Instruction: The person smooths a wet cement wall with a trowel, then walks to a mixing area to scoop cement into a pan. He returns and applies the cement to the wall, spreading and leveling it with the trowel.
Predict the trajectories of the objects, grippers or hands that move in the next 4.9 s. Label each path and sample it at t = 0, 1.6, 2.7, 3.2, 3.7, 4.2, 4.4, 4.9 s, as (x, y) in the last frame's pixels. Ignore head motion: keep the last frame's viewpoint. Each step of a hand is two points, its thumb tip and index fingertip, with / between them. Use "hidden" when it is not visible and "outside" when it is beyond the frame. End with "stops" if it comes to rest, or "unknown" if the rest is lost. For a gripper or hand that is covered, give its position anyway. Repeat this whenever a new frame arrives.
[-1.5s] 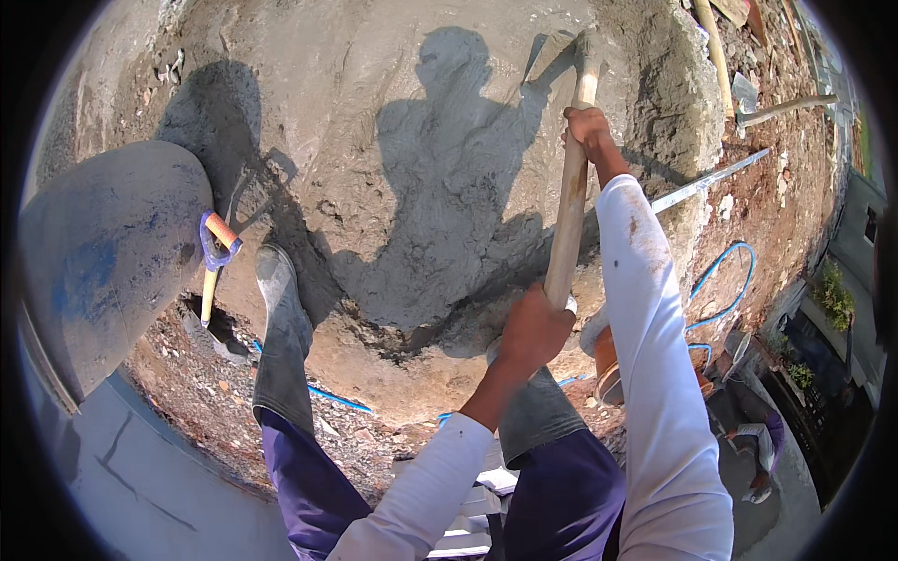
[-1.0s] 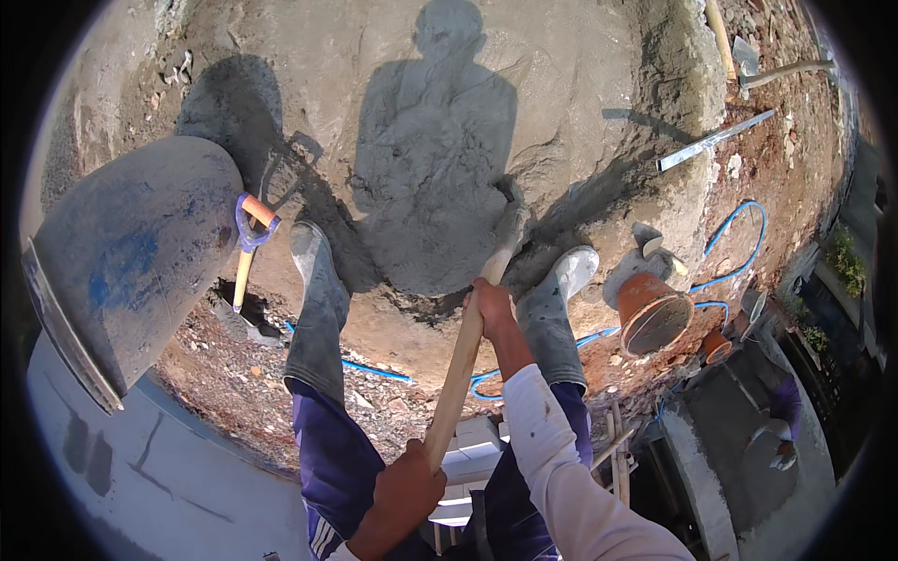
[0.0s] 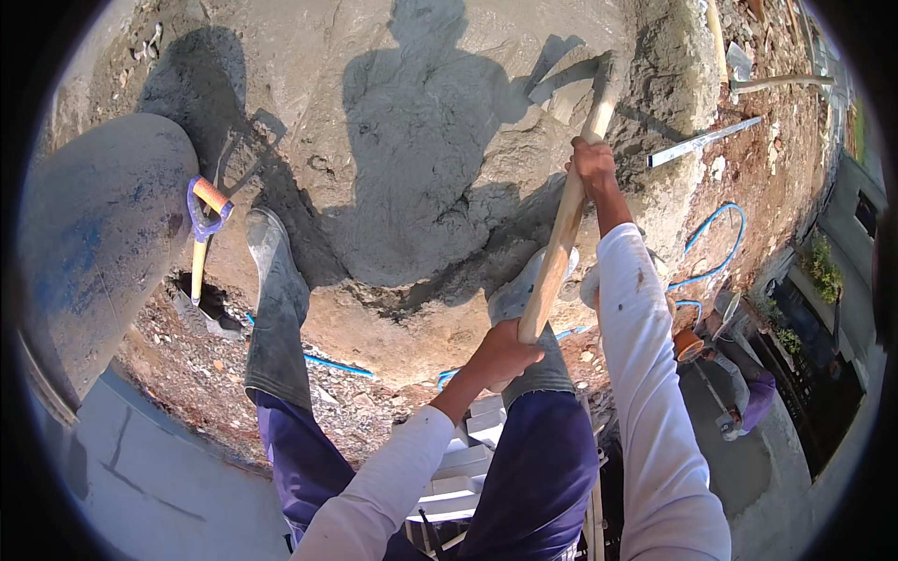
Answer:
long wooden-handled hoe: (581, 175) (509, 155) (486, 230) (424, 184) (487, 232) (441, 316) (497, 224) (420, 306)
left hand: (537, 359)/(526, 349) (438, 362)/(431, 341) (432, 409)/(419, 398) (415, 386)/(400, 382) (441, 431)/(424, 425) (425, 505)/(408, 503) (452, 412)/(435, 401) (410, 497)/(389, 492)
right hand: (572, 149)/(573, 153) (514, 111)/(514, 127) (480, 199)/(484, 216) (412, 146)/(423, 157) (472, 215)/(480, 221) (423, 328)/(428, 329) (487, 193)/(492, 202) (416, 267)/(418, 275)

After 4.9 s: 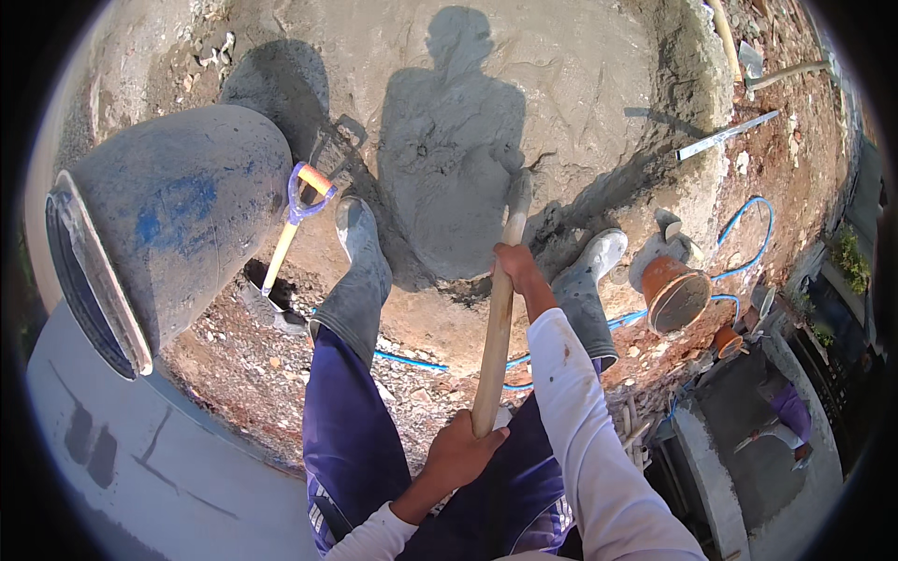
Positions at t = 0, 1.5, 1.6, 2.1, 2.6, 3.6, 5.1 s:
long wooden-handled hoe: (505, 273) (660, 366) (665, 377) (692, 343) (550, 244) (708, 415) (625, 363)
left hand: (500, 436)/(477, 437) (517, 408)/(526, 393) (509, 403)/(518, 389) (549, 499)/(541, 479) (533, 382)/(524, 372) (724, 558)/(710, 542) (454, 462)/(455, 450)
right hand: (494, 249)/(494, 257) (665, 342)/(661, 348) (674, 356)/(668, 357) (688, 335)/(679, 332) (546, 199)/(550, 207) (675, 338)/(669, 343) (620, 363)/(617, 355)

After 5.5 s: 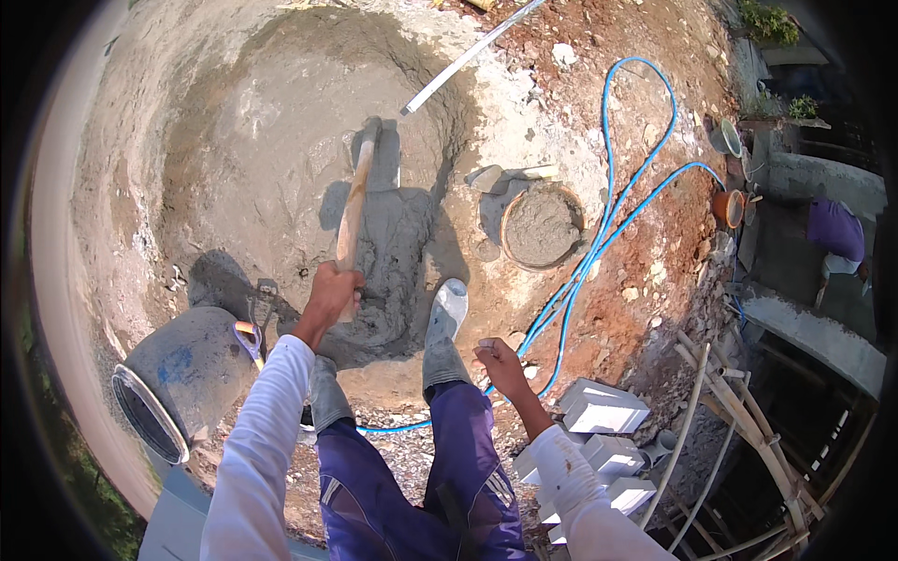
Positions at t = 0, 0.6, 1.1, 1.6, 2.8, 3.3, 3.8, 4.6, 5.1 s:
long wooden-handled hoe: (354, 210) (341, 180) (333, 183) (343, 177) (353, 155) (381, 157) (381, 156) (378, 158) (358, 153)
wooden-handled trowel: (505, 175) (505, 175) (507, 187) (567, 154) (548, 280) (521, 312) (580, 257) (579, 250) (575, 270)
left hand: (361, 277)/(358, 279) (355, 202)/(344, 210) (336, 215)/(326, 218) (356, 200)/(344, 207) (374, 170)/(364, 172) (423, 183)/(403, 178) (420, 184)/(405, 181) (418, 182)/(399, 180) (384, 168)/(372, 167)
right hand: (478, 350)/(480, 346) (569, 184)/(569, 182) (546, 179)/(544, 176) (584, 183)/(594, 169) (528, 287)/(535, 299) (543, 316)/(530, 311) (596, 273)/(579, 278) (586, 283)/(597, 273) (566, 306)/(575, 309)

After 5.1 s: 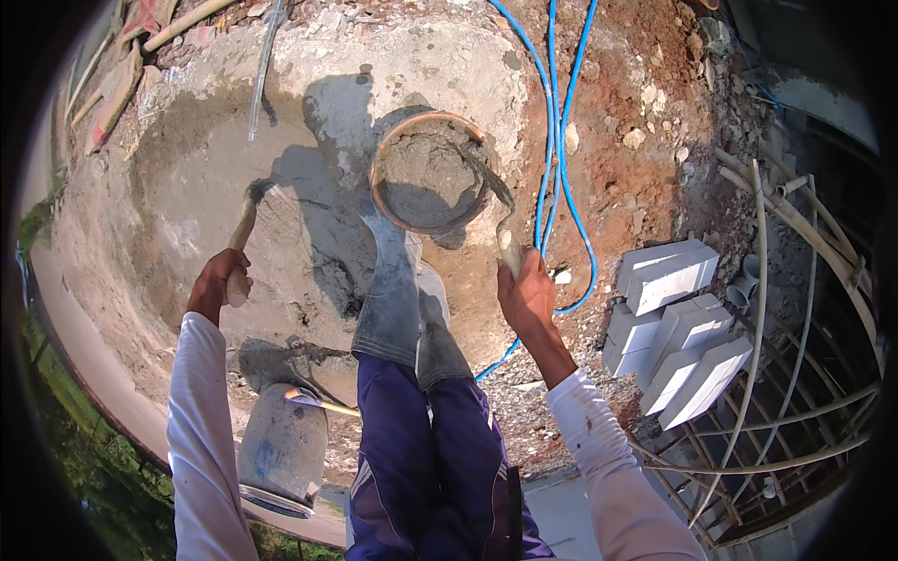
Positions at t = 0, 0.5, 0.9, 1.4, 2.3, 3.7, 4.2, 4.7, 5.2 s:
long wooden-handled hoe: (244, 231) (248, 246) (256, 247) (222, 248) (222, 248) hidden hidden hidden hidden
wooden-handled trowel: (500, 203) (501, 166) (433, 158) (459, 146) (444, 161) hidden hidden hidden hidden
left hand: (246, 259)/(243, 260) (254, 283)/(253, 288) (270, 276)/(272, 284) (272, 254)/(248, 234) (399, 168)/(396, 183) unknown
right hand: (504, 263)/(523, 254) (510, 198)/(530, 198) (440, 211)/(437, 193) (465, 180)/(469, 167) (548, 456)/(542, 458) (634, 2)/(632, 19) unknown

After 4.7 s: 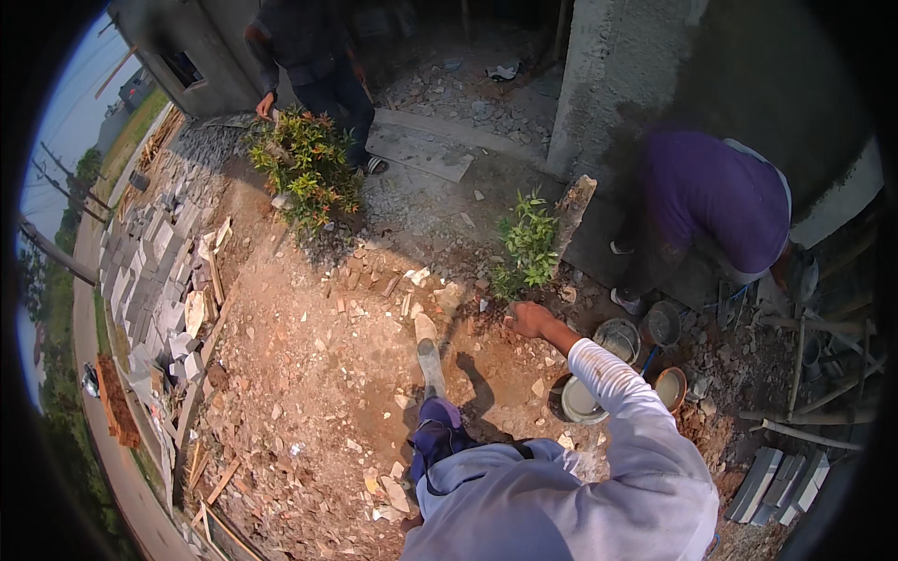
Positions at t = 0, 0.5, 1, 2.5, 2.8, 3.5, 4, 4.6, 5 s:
orange mortar bucket with wire handle: (413, 497) (360, 372) (380, 222) (550, 73) (602, 110) (637, 155) stops
wooden-handled trowel: hidden hidden hidden (547, 78) (597, 110) (636, 157) (631, 143) (643, 147) (645, 147)
left hand: (399, 506)/(406, 512) (342, 377)/(345, 387) (351, 218)/(352, 228) (551, 65)/(549, 67) (597, 95)/(597, 97) (639, 141)/(638, 144) (621, 121)/(619, 124) (633, 140)/(634, 142) (647, 138)/(645, 136)
right hand: (507, 322)/(513, 314) (459, 275)/(463, 289) (496, 146)/(503, 153) (569, 88)/(572, 98) (579, 88)/(581, 100) (603, 98)/(597, 104) (637, 143)/(640, 150) (639, 134)/(642, 136) (642, 134)/(644, 136)

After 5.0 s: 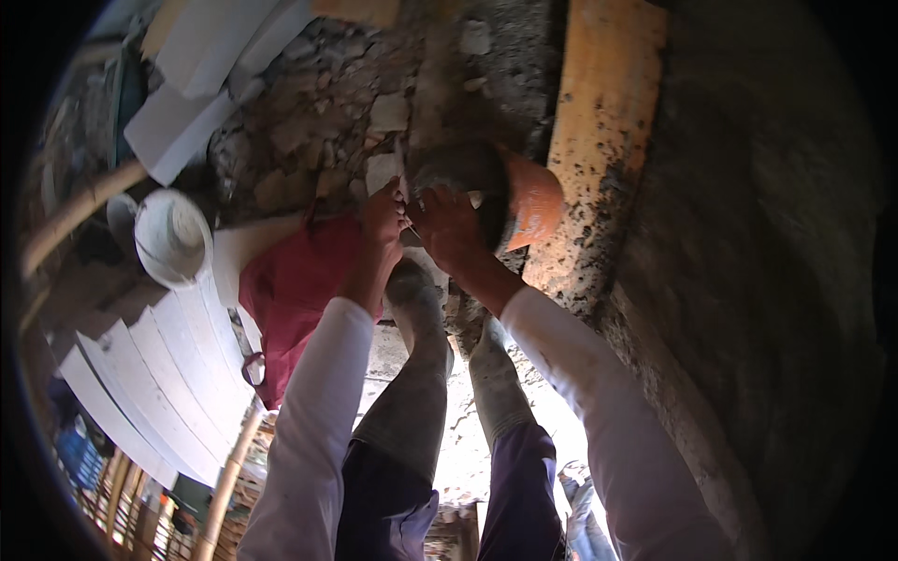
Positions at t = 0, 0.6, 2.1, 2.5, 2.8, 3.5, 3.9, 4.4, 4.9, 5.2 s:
orange mortar bucket with wire handle: (491, 196) (574, 215) (606, 214) stops
wooden-handled trowel: (474, 199) (590, 294) (582, 277) (580, 285) (545, 270) (574, 271) (502, 298) (463, 203) (438, 218) (463, 212)
left hand: (395, 185)/(401, 196) (628, 285)/(610, 293) (580, 434)/(567, 417) (570, 415)/(560, 407) (570, 436)/(564, 425) (600, 433)/(595, 422) (611, 422)/(599, 408) (516, 384)/(499, 363) (546, 388)/(528, 373) (544, 393)/(539, 381)
right hand: (424, 224)/(419, 210) (582, 326)/(600, 320) (568, 311)/(579, 305) (563, 312)/(590, 300) (538, 305)/(560, 293) (561, 324)/(551, 330) (515, 344)/(522, 342) (476, 217)/(494, 211) (471, 254)/(484, 258) (482, 271)/(496, 272)

